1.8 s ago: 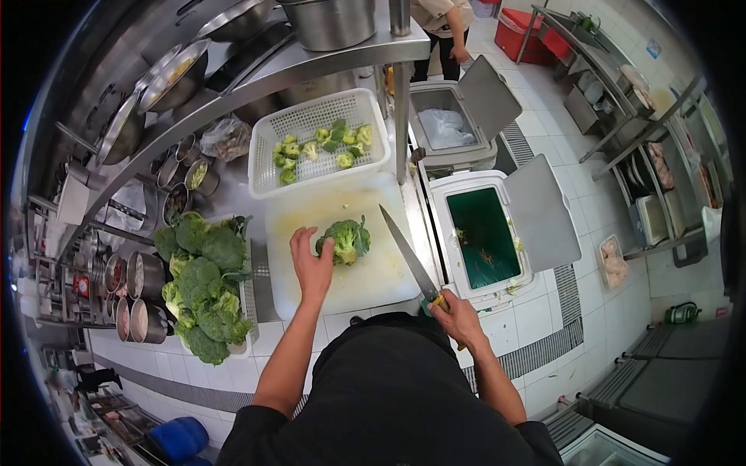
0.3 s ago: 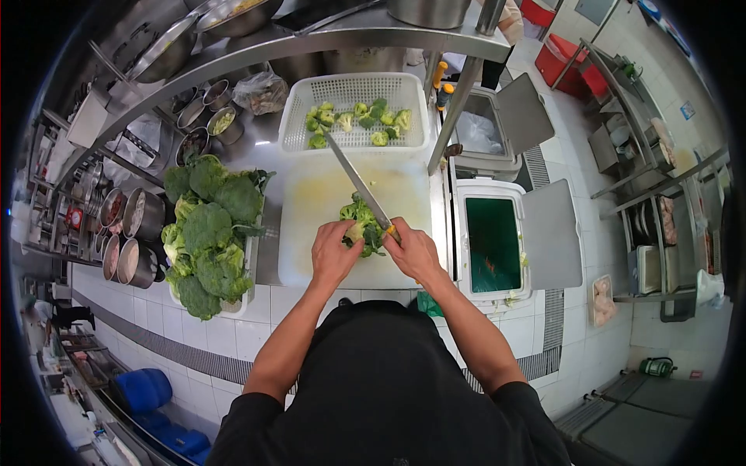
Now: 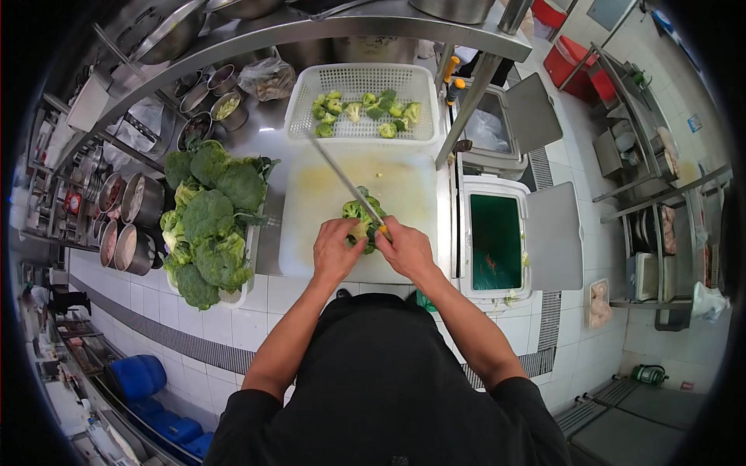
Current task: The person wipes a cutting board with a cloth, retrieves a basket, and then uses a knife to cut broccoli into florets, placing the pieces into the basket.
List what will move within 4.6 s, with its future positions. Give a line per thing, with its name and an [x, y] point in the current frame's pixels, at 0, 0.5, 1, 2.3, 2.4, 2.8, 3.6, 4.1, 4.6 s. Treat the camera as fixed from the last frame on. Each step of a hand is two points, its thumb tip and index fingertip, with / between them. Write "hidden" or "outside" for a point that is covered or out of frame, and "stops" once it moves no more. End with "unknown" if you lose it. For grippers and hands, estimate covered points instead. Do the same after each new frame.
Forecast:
long knife with yellow handle: [359, 197] [364, 197] [380, 180] [366, 186] [375, 170] [370, 176] [364, 196] [364, 197] [354, 196]
small broccoli head: [362, 220] [357, 217] [357, 215] [357, 213] [359, 211] [348, 213] [357, 220] [357, 218] [350, 219]
left hand: [363, 240]/[355, 221] [364, 234]/[347, 224] [361, 227]/[342, 225] [356, 218]/[345, 206] [356, 218]/[346, 207] [348, 212]/[339, 210] [357, 229]/[347, 215] [357, 224]/[340, 216] [350, 215]/[338, 223]
right hand: [381, 230]/[388, 223] [377, 235]/[386, 229] [387, 214]/[396, 213] [377, 222]/[386, 220] [382, 215]/[390, 213] [380, 213]/[389, 210] [371, 227]/[380, 223] stops

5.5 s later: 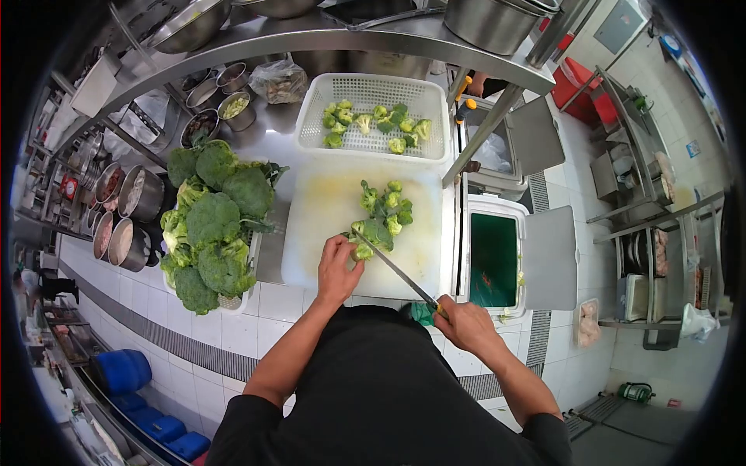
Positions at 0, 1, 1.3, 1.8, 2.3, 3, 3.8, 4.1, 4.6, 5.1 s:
long knife with yellow handle: [408, 281] [434, 250] [506, 271] [502, 281] [483, 269] [469, 279] [456, 308] [451, 302] [461, 305] [462, 298]
small broccoli head: [369, 236] [373, 235] [368, 235] [359, 234] [357, 249] stops
pale broccoli stalk: hidden [332, 242] [413, 215] hidden hidden hidden hidden hidden hidden hidden
leafy broccoli floret: [369, 196] [369, 196] [369, 196] [369, 196] [369, 196] [371, 185] [425, 241] [424, 243] hidden hidden
left hand: [360, 261]/[353, 247] [335, 253]/[326, 243] [416, 227]/[410, 209] [367, 251]/[359, 234] [360, 217]/[361, 209] [374, 198]/[363, 189] [421, 254]/[429, 237] [423, 256]/[430, 239] [388, 225]/[404, 196] [406, 211]/[414, 198]
right hand: [437, 317]/[446, 310] [439, 290]/[446, 288] [492, 299]/[491, 300] [489, 309]/[488, 311] [478, 300]/[480, 301] [466, 318]/[471, 317] [467, 346]/[474, 342] [457, 337]/[466, 336] [468, 333]/[472, 336] [467, 332]/[472, 335]

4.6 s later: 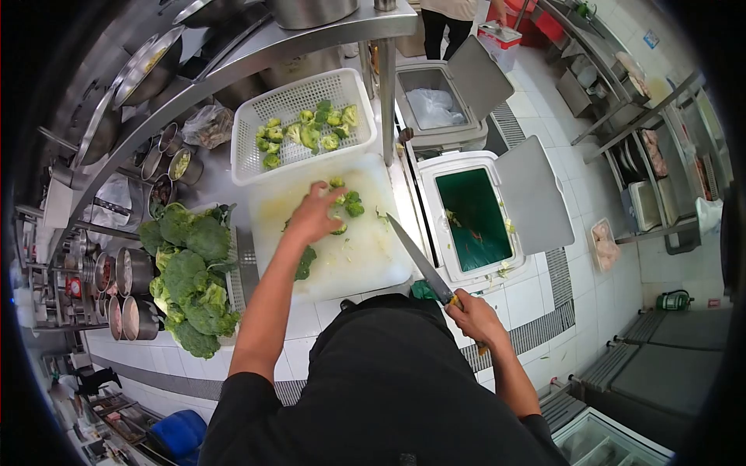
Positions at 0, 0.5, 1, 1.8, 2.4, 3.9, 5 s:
long knife with yellow handle: [434, 280] [433, 272] [432, 269] [422, 276] [365, 284] [381, 282] [342, 251]
small broccoli head: [304, 262] [304, 262] [304, 262] [304, 262] [268, 242] [328, 236] [335, 227]
left hand: [336, 224]/[342, 190] [348, 205]/[351, 189] [292, 223]/[296, 215] [336, 138]/[331, 114] [275, 253]/[260, 228] [329, 251]/[314, 233] [301, 262]/[291, 231]
right hand: [447, 306]/[456, 307] [447, 306]/[457, 306] [447, 304]/[454, 300] [440, 306]/[452, 304] [388, 301]/[398, 294] [403, 307]/[416, 301] [364, 275]/[374, 269]

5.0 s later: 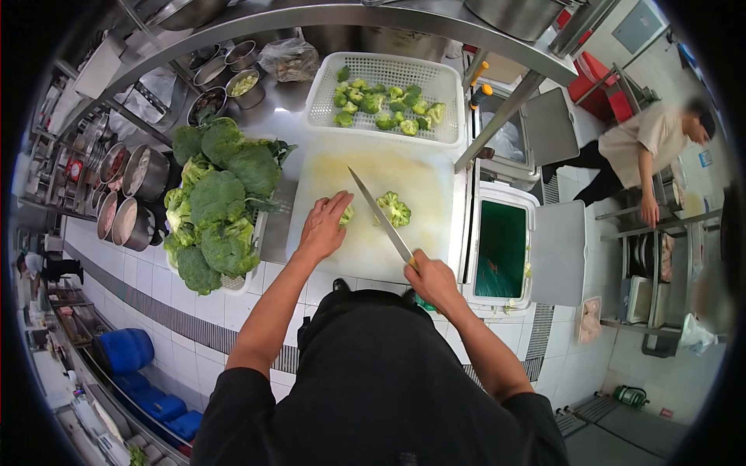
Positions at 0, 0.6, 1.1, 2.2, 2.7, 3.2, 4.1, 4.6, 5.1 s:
long knife with yellow handle: [394, 236] [401, 267] [399, 260] [417, 286] [459, 279] [453, 276] [439, 261] [429, 275] [427, 273]
broccoli chunk: [345, 216] [343, 208] [337, 209] [349, 207] [349, 188] hidden hidden hidden hidden
left hand: [343, 231]/[349, 196] [343, 222]/[337, 196] [330, 223]/[326, 198] [333, 230]/[343, 190] [347, 199]/[356, 178] [373, 199]/[374, 188] [385, 227]/[387, 199] [384, 225]/[379, 206] [385, 225]/[380, 207]
right hand: [408, 267]/[418, 264] [420, 295]/[430, 292] [419, 288]/[429, 284] [443, 316]/[451, 312] [467, 310]/[471, 317] [456, 308]/[466, 311] [447, 300]/[460, 297] [445, 317]/[456, 310] [440, 312]/[454, 306]

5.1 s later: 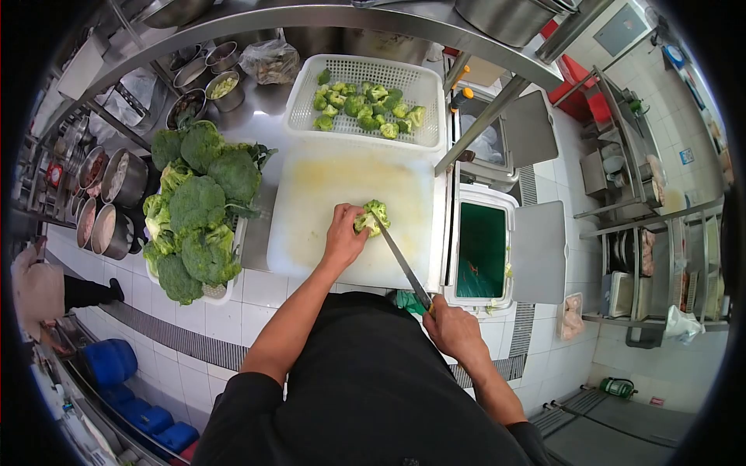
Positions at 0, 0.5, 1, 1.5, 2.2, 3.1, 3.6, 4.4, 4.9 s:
long knife with yellow handle: [410, 277] [402, 269] [439, 272] [421, 275] [401, 284] [395, 270] [394, 274] [422, 288] [456, 287]
small broccoli head: [372, 217] [383, 215] [383, 215] [383, 215] [383, 215] [383, 215] [383, 215] [383, 215] [391, 224]
broccoli chunk: hidden [360, 224] [360, 231] [343, 224] [343, 224] [335, 224] [337, 224] [347, 217] [383, 217]
left hand: [366, 230]/[361, 212] [362, 233]/[354, 213] [366, 206]/[377, 182] [336, 229]/[335, 216] [337, 231]/[333, 219] [320, 232]/[322, 220] [327, 233]/[330, 215] [346, 225]/[347, 205] [380, 228]/[391, 212]
right hand: [425, 315]/[439, 308] [418, 308]/[428, 302] [442, 308]/[452, 309] [437, 316]/[443, 309] [423, 317]/[431, 311] [424, 301]/[432, 294] [421, 307]/[428, 302] [449, 326]/[458, 321] [464, 325]/[470, 328]

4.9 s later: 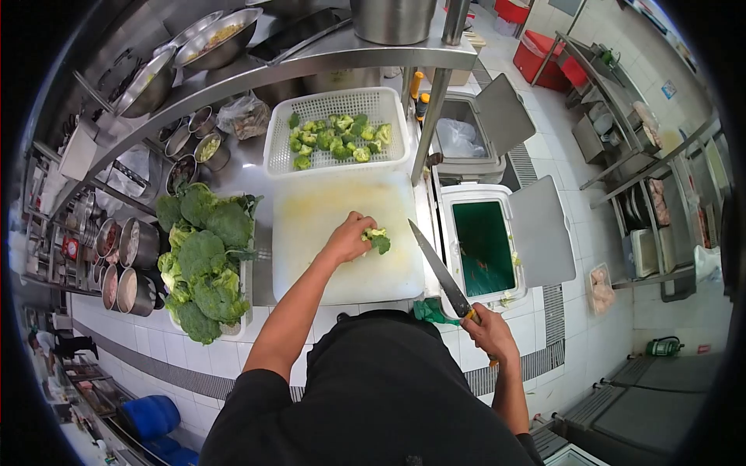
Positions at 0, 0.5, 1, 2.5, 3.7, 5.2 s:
long knife with yellow handle: [448, 285] [431, 270] [415, 267] [407, 262] [348, 216] [349, 208]
large broccoli head: [202, 255] [202, 255] [202, 255] [331, 235] [333, 251] [337, 246]
left hand: [368, 246]/[374, 229] [317, 189]/[310, 186] [251, 255]/[238, 242] [326, 241]/[311, 233] [332, 256]/[318, 250] [335, 264]/[326, 247]
right hand: [463, 321]/[472, 323] [443, 308]/[453, 297] [428, 296]/[436, 285] [421, 296]/[428, 285] [363, 248]/[370, 242] [360, 241]/[368, 235]

